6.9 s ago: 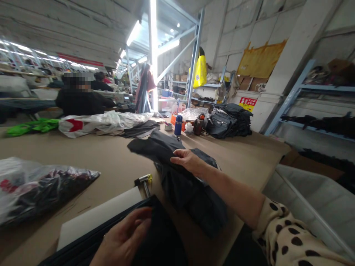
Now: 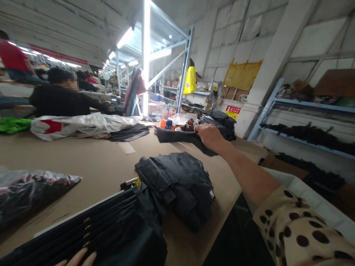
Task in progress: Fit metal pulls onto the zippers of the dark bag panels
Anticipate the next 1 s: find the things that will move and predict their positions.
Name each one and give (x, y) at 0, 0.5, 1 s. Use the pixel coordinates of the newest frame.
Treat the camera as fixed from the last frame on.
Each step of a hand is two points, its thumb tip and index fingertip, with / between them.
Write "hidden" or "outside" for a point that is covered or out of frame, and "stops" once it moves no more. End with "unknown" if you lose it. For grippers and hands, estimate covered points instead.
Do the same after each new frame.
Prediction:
dark zippered bag panel: (186, 139) outside outside
right hand: (199, 133)/(196, 133) outside (111, 263)/(120, 258)

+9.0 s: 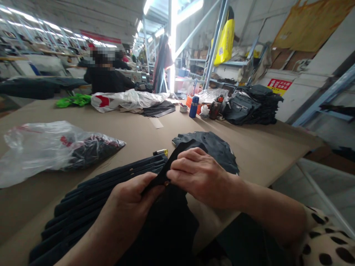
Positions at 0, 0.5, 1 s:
dark zippered bag panel: (169, 181) (136, 199) outside
right hand: (181, 179)/(172, 177) (161, 170)/(156, 170) (150, 216)/(158, 214)

